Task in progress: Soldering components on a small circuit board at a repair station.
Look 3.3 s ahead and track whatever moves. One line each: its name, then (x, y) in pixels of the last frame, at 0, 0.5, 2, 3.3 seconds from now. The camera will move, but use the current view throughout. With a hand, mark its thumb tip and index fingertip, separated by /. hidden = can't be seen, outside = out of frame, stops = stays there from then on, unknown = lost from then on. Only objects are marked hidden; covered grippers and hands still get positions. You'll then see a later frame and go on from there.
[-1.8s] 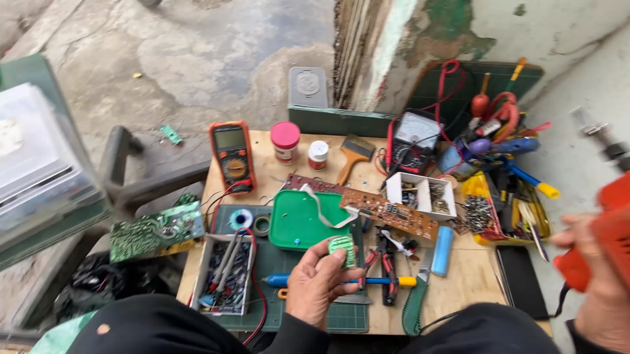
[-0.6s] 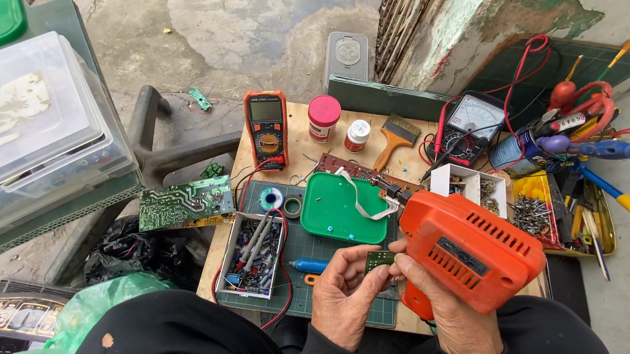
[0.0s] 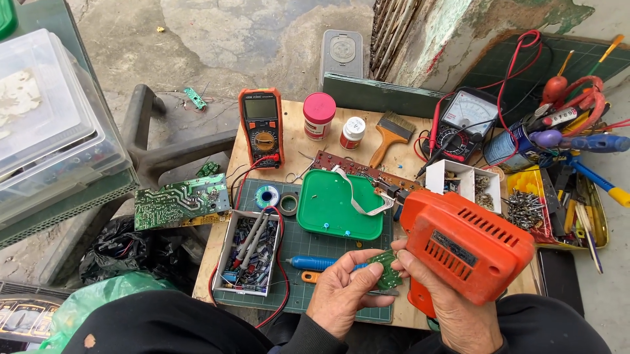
small green circuit board: (385, 269) (349, 241) (372, 254) (346, 242)
orange soldering gun: (459, 246) (483, 287) (490, 288) (457, 291)
left hand: (378, 266)/(384, 254) (338, 244)/(339, 234) (368, 266)/(372, 264) (352, 247)/(347, 231)
right hand: (407, 253)/(407, 238) (422, 295)/(415, 299) (433, 287)/(420, 280) (404, 304)/(402, 326)

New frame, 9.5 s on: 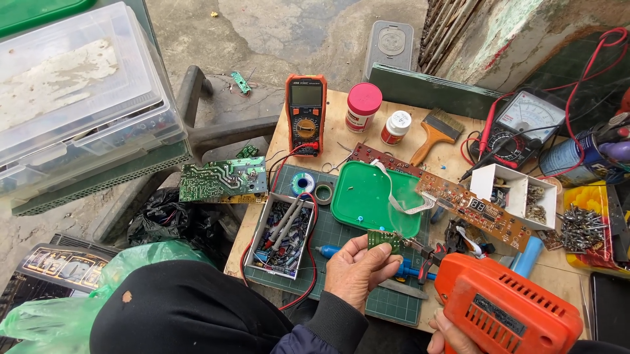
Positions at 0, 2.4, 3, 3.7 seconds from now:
orange soldering gun: (502, 304) (488, 300) stops

